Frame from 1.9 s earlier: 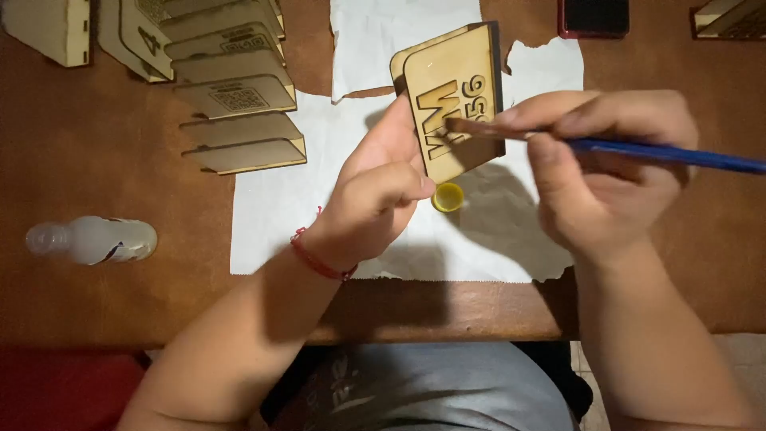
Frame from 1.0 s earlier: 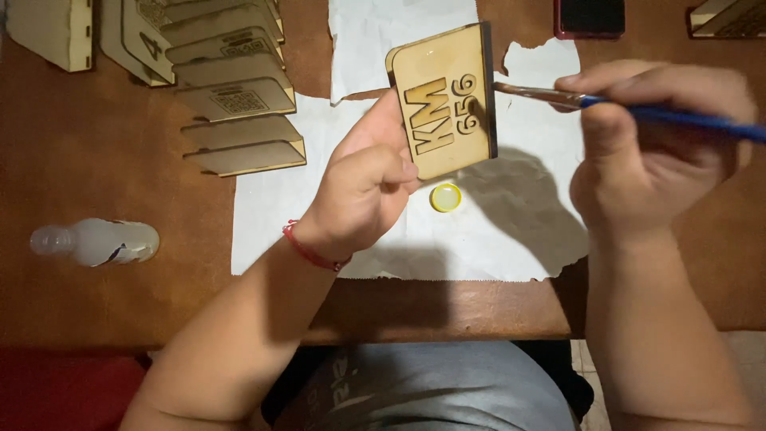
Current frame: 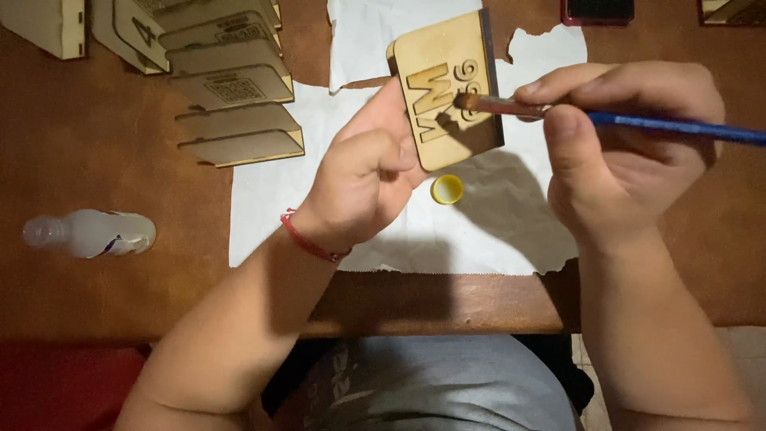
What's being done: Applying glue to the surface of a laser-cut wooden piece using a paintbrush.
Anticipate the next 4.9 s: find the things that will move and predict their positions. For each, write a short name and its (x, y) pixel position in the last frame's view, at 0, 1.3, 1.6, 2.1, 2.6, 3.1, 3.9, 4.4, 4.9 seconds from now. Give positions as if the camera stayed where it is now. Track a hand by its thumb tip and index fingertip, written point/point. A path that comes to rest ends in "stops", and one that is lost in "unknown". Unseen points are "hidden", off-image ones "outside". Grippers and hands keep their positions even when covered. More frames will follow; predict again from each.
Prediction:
blue-handled paintbrush: (625, 122) (612, 143) (608, 135) (615, 141) (610, 159) (616, 165) (605, 183) (604, 168) (599, 179)
left hand: (412, 165)/(462, 62) (420, 167)/(462, 58) (418, 166)/(458, 60) (417, 167)/(460, 60) (414, 167)/(456, 62) (413, 159)/(454, 66) (438, 191)/(461, 66) (431, 191)/(453, 68) (432, 193)/(465, 79)
right hand: (559, 99)/(603, 91) (526, 115)/(551, 115) (525, 103)/(541, 107) (539, 105)/(565, 104) (516, 123)/(528, 130) (532, 134)/(551, 136) (499, 137)/(496, 146) (502, 122)/(494, 124) (496, 148)/(512, 141)

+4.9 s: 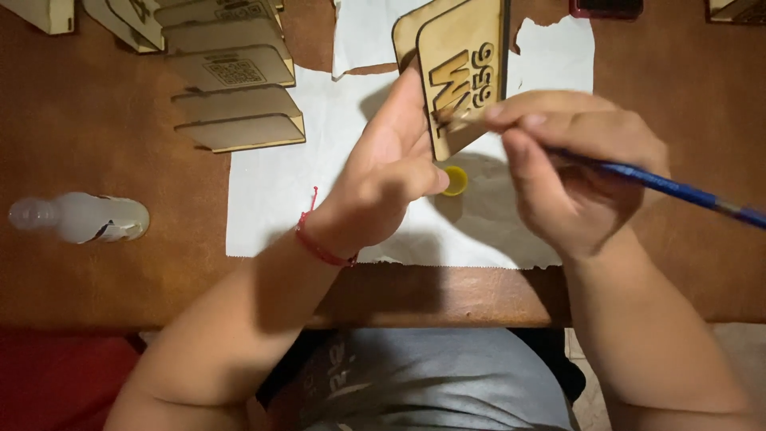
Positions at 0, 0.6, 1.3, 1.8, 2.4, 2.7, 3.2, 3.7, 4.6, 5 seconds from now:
wooden holder with KM 656 lettering: (460, 74) (448, 62) (456, 66) (459, 72) (445, 62) (427, 57) (428, 62) (425, 61) (441, 66) (442, 65)
blue-handled paintbrush: (616, 170) (605, 170) (631, 122) (631, 114) (682, 95) (607, 125) (559, 141) (588, 123) (674, 74) (675, 73)
left hand: (443, 181)/(479, 64) (409, 155)/(464, 36) (434, 162)/(484, 39) (419, 155)/(473, 48) (416, 146)/(456, 39) (409, 127)/(440, 33) (404, 133)/(438, 47) (403, 130)/(437, 44) (413, 144)/(465, 36) (413, 145)/(461, 32)
right hand: (510, 137)/(527, 130) (521, 152)/(514, 142) (555, 113)/(584, 90) (541, 85)/(554, 89) (642, 95)/(652, 75) (497, 170)/(504, 164) (470, 179)/(474, 176) (489, 167)/(496, 159) (623, 77)/(645, 57) (618, 69)/(637, 55)

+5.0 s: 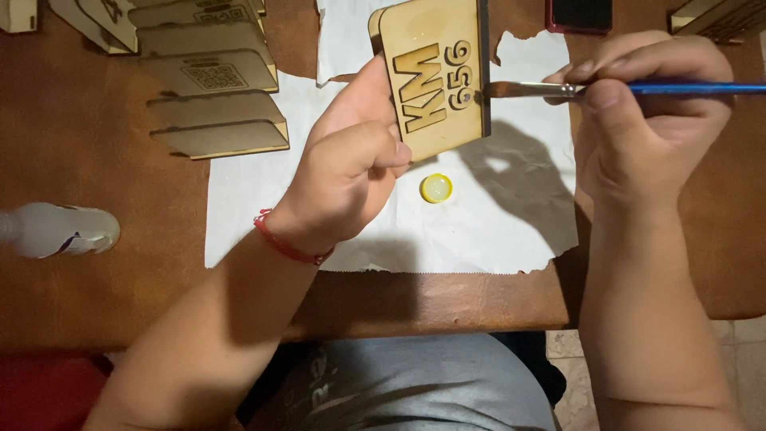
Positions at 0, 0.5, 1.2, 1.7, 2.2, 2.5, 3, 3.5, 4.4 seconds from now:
wooden holder with KM 656 lettering: (433, 75) (436, 77) (438, 80) (445, 85) (446, 90) (458, 104) (443, 88) (449, 90) (453, 90)
blue-handled paintbrush: (652, 89) (641, 100) (630, 131) (620, 133) (639, 151) (643, 143) (620, 177) (618, 168) (619, 168)
left hand: (405, 155)/(451, 44) (408, 159)/(455, 53) (406, 159)/(453, 51) (415, 167)/(463, 58) (422, 166)/(466, 70) (420, 166)/(473, 85) (414, 165)/(459, 57) (421, 172)/(462, 59) (424, 176)/(467, 63)
right hand: (600, 83)/(616, 71) (587, 89)/(601, 87) (557, 113)/(575, 109) (544, 107)/(562, 105) (528, 134)/(553, 134) (558, 115)/(565, 115) (522, 154)/(536, 145) (538, 145)/(571, 143) (523, 173)/(548, 145)

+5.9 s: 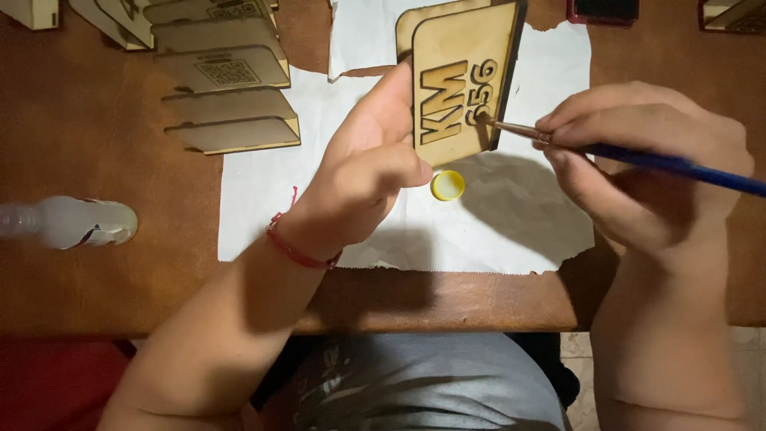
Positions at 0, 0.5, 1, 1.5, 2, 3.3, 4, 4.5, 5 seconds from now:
wooden holder with KM 656 lettering: (461, 84) (462, 85) (454, 83) (452, 82) (455, 84) (462, 97) (462, 107) (475, 123) (476, 124)
blue-handled paintbrush: (637, 157) (629, 184) (672, 131) (661, 133) (631, 179) (642, 164) (639, 207) (646, 194) (651, 189)
left hand: (427, 171)/(475, 53) (429, 177)/(480, 53) (419, 169)/(463, 48) (416, 160)/(465, 49) (424, 169)/(470, 51) (425, 174)/(476, 71) (423, 171)/(484, 88) (423, 184)/(498, 96) (425, 188)/(496, 94)
right hand: (548, 144)/(555, 139) (548, 131)/(580, 137) (698, 119)/(644, 155) (579, 124)/(610, 113) (543, 132)/(556, 136) (558, 122)/(551, 128) (525, 153)/(516, 162) (544, 125)/(529, 133) (548, 134)/(532, 137)

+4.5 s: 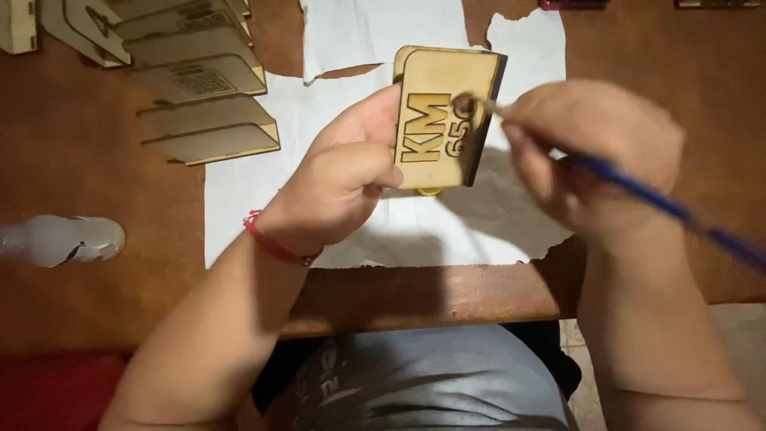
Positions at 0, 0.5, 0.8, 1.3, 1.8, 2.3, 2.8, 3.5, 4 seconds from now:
wooden holder with KM 656 lettering: (444, 117) (447, 118) (443, 118) (441, 125) (446, 138) (441, 128) (377, 77) (382, 73) (391, 78)
blue-handled paintbrush: (616, 177) (621, 172) (619, 193) (617, 180) (597, 207) (587, 191) (546, 124) (556, 108) (567, 96)
left hand: (397, 181)/(467, 89) (400, 185)/(464, 87) (388, 186)/(464, 97) (378, 171)/(463, 93) (385, 183)/(468, 119) (388, 173)/(462, 109) (335, 115)/(304, 129) (343, 117)/(309, 122) (356, 125)/(390, 77)
right hand: (513, 115)/(500, 124) (517, 124)/(504, 128) (519, 173)/(501, 161) (524, 159)/(507, 170) (493, 192)/(468, 180) (467, 181)/(466, 183) (448, 172)/(455, 171) (461, 146)/(473, 149) (507, 118)/(504, 115)

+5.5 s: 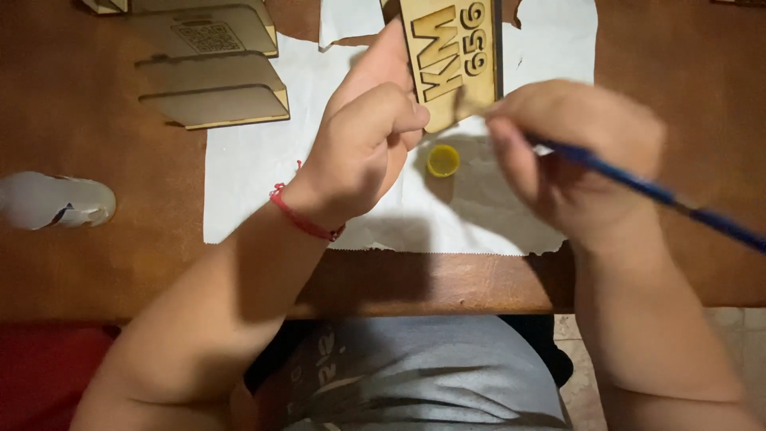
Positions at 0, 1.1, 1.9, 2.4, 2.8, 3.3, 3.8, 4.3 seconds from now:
wooden holder with KM 656 lettering: (451, 48) (446, 29) (434, 13) (436, 14) (436, 10) (434, 8) (433, 3) (444, 12)
blue-handled paintbrush: (616, 175) (613, 181) (610, 209) (627, 194) (590, 215) (587, 204) (589, 235) (618, 222)
left hand: (423, 117)/(466, 50) (411, 90)/outside (397, 94)/outside (389, 98)/outside (390, 107)/outside (392, 96)/outside (358, 73)/outside (350, 66)/outside
right hand: (493, 116)/(488, 120) (516, 153)/(497, 152) (499, 141)/(498, 132) (540, 106)/(529, 107) (512, 126)/(516, 117) (522, 96)/(513, 100) (490, 167)/(485, 152) (498, 173)/(487, 164)

